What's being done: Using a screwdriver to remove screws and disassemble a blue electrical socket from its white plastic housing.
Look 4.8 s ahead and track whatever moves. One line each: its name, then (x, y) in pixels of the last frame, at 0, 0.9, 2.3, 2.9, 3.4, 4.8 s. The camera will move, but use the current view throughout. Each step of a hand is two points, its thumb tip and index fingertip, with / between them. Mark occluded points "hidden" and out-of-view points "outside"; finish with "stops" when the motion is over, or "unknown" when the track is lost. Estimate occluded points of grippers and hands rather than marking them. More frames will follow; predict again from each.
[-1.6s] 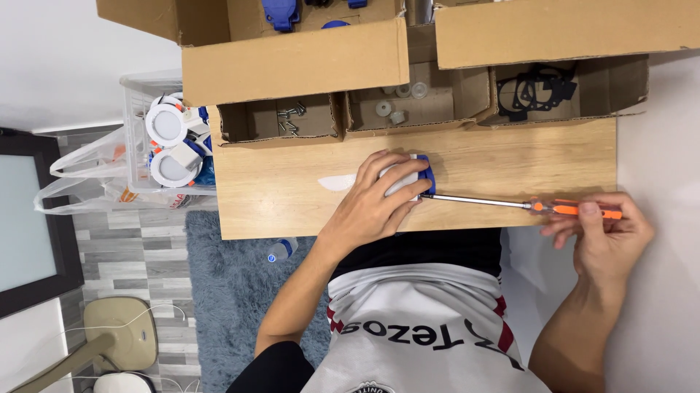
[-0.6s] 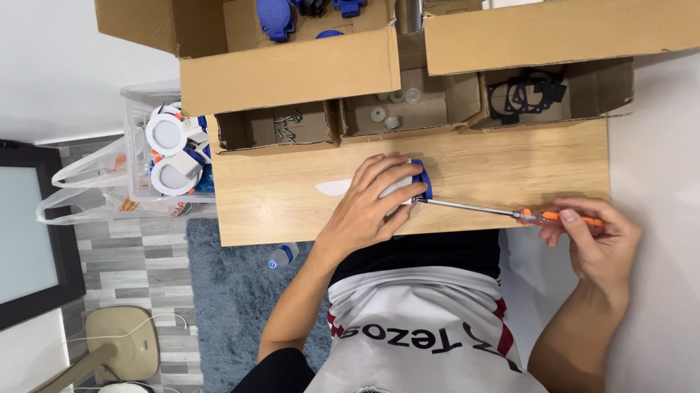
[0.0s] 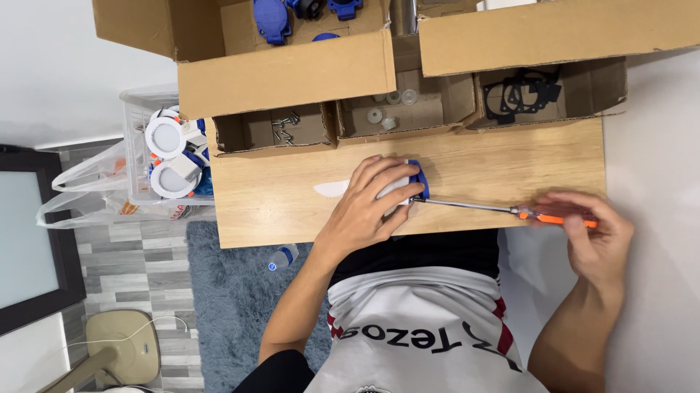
left hand: (412, 202)/(422, 188) (413, 202)/(423, 188) (412, 201)/(421, 189) (413, 202)/(419, 189) (410, 200)/(419, 190) (412, 207)/(411, 199)
right hand: (565, 215)/(551, 198) (564, 205)/(555, 206) (562, 214)/(557, 201) (552, 227)/(573, 211) (559, 215)/(569, 208) (576, 227)/(587, 222)

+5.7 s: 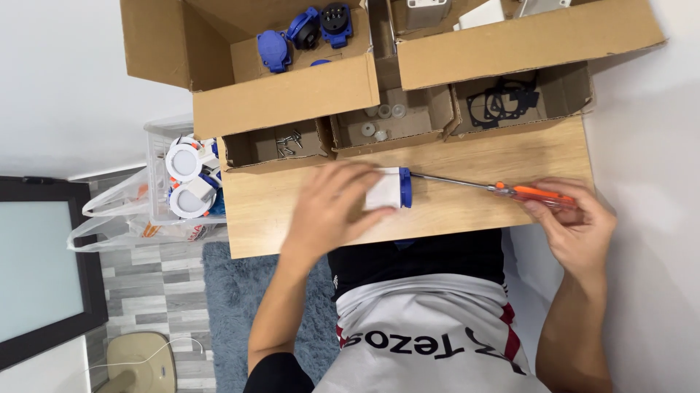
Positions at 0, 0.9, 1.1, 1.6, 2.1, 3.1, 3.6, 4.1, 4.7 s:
orange-handled screwdriver: (494, 188) (468, 181) (467, 181) (465, 182) (465, 182) (465, 182) (465, 182) (448, 177) (511, 100)
blue electrical socket: (406, 188) (398, 206) (398, 207) (394, 207) (389, 214) (376, 206) (351, 215) (219, 286) (86, 142)
white plastic socket housing: (383, 189) (398, 219) (398, 221) (410, 208) (409, 205) (400, 204) stops
left hand: (397, 212)/(383, 177) (415, 231)/(413, 187) (415, 230)/(414, 196) (412, 230)/(409, 194) (409, 251)/(384, 206) (396, 228)/(366, 197) (332, 239)/(344, 191) (119, 338)/(221, 272) outside/(106, 92)
right hand: (525, 200)/(539, 189) (488, 191)/(494, 181) (482, 190)/(492, 181) (414, 226)/(410, 188) (413, 227)/(418, 185) (482, 184)/(476, 178) (536, 115)/(546, 92) (431, 181)/(428, 166) (507, 102)/(500, 81)

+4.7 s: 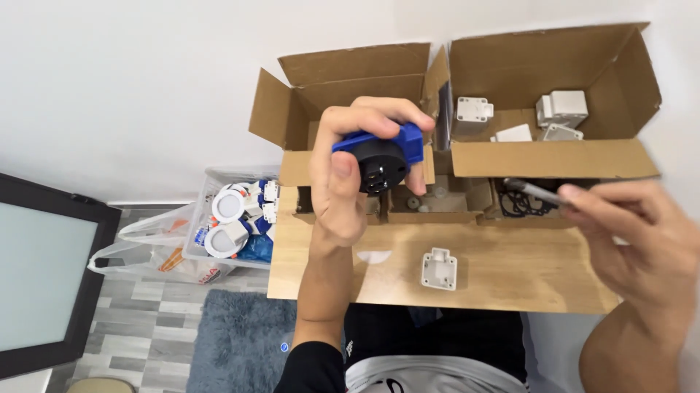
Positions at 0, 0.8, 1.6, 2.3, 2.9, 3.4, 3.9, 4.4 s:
orange-handled screwdriver: (580, 205) (566, 179) (571, 178) (551, 178) (562, 174) (541, 180) (545, 171) (567, 164)
blue electrical socket: (380, 156) (419, 144) (424, 143) (400, 131) (423, 136) (415, 134) (417, 126) (427, 129)
left hand: (344, 156)/(390, 135) (413, 128)/(440, 124) (417, 126)/(442, 122) (387, 112)/(413, 104) (414, 100)/(438, 120) (398, 121)/(425, 112) (393, 91)/(426, 102) (411, 85)/(434, 114)
right hand: (572, 208)/(571, 190) (549, 160)/(513, 164) (585, 158)/(510, 170) (569, 165)/(501, 165) (541, 170)/(492, 164) (544, 159)/(487, 170) (548, 150)/(492, 160) (519, 147)/(488, 158)

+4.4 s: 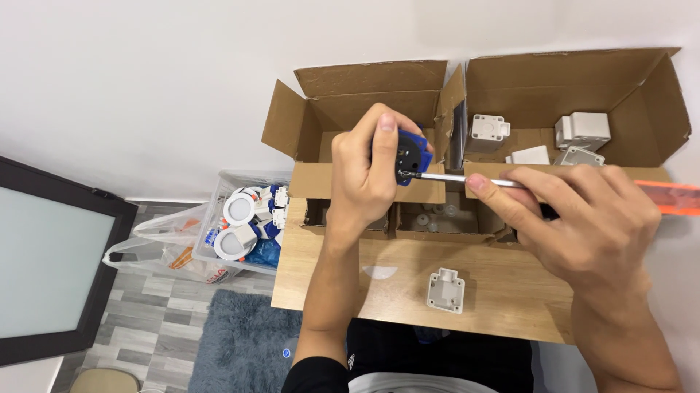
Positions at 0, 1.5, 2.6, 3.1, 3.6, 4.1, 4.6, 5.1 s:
orange-handled screwdriver: (547, 188) (574, 148) (543, 208) (580, 175) (551, 202) (521, 226) (565, 205) (567, 209)
blue electrical socket: (407, 156) (470, 149) (478, 173) (463, 172) (452, 178) (463, 181) (478, 171) (484, 170)
left hand: (387, 116)/(415, 141) (485, 173)/(470, 118) (451, 133)/(488, 136) (440, 129)/(483, 159) (438, 133)/(477, 165) (452, 175)/(472, 147) (491, 201)/(499, 137) (492, 200)/(487, 128)
right hand: (502, 170)/(472, 181) (566, 138)/(560, 111) (471, 214)/(502, 156) (549, 156)/(507, 176) (478, 217)/(487, 169) (456, 199)/(483, 165) (515, 183)/(517, 137) (515, 175)/(516, 157)

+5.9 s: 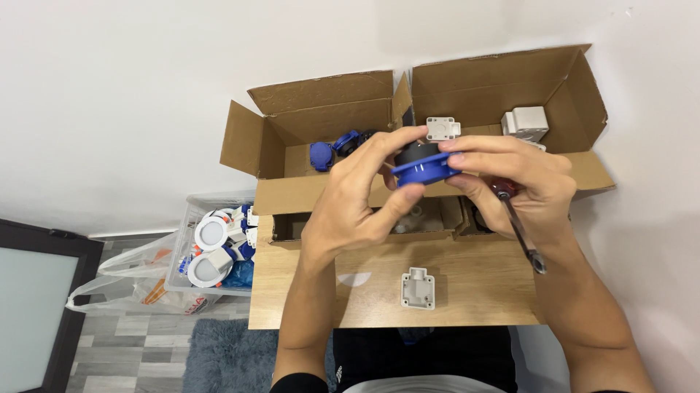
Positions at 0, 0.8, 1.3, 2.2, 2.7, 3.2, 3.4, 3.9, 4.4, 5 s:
orange-handled screwdriver: (504, 199) (511, 191) (502, 194) (494, 196) (458, 245) (429, 289) (431, 281) (454, 246) (496, 234) (498, 241)
blue electrical socket: (422, 165) (346, 149) (323, 135) (322, 127) (341, 128) (358, 144) (359, 142) (380, 151) stops
white plastic socket housing: (418, 289) (418, 289) (418, 289) (418, 289) (418, 289) (411, 297) (409, 299) (415, 240) (446, 202) (445, 203)
left hand: (420, 185)/(423, 133) (371, 166)/(339, 141) (298, 129)/(313, 112) (295, 119)/(318, 98) (357, 134)/(330, 107) (366, 158)/(370, 124) (369, 152)/(368, 120) (385, 147)/(384, 127) (438, 224)/(452, 156) (424, 222)/(451, 151)
right hand: (449, 169)/(455, 163) (466, 155)/(479, 121) (454, 160)/(461, 135) (447, 162)/(455, 145) (420, 239)/(422, 232) (411, 322)/(406, 284) (418, 316)/(408, 275) (425, 274)/(407, 213) (437, 228)/(456, 167) (436, 229)/(456, 173)

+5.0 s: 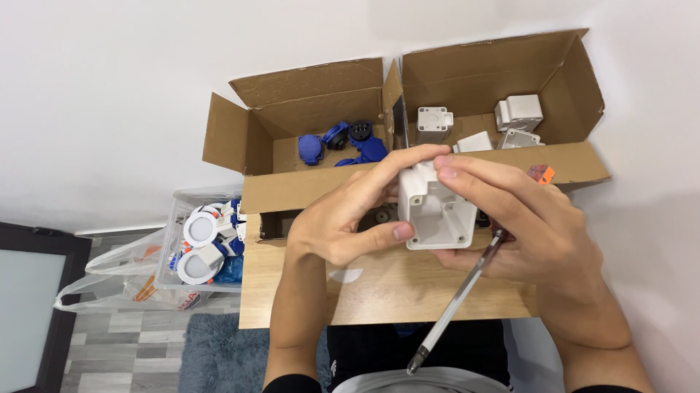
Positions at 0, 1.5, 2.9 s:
orange-handled screwdriver: (492, 245) (498, 229) (499, 233)
left hand: (414, 226)/(442, 148) (440, 224)/(411, 165) (451, 244)/(433, 158)
right hand: (427, 232)/(448, 172) (442, 212)/(458, 154) (439, 227)/(465, 170)

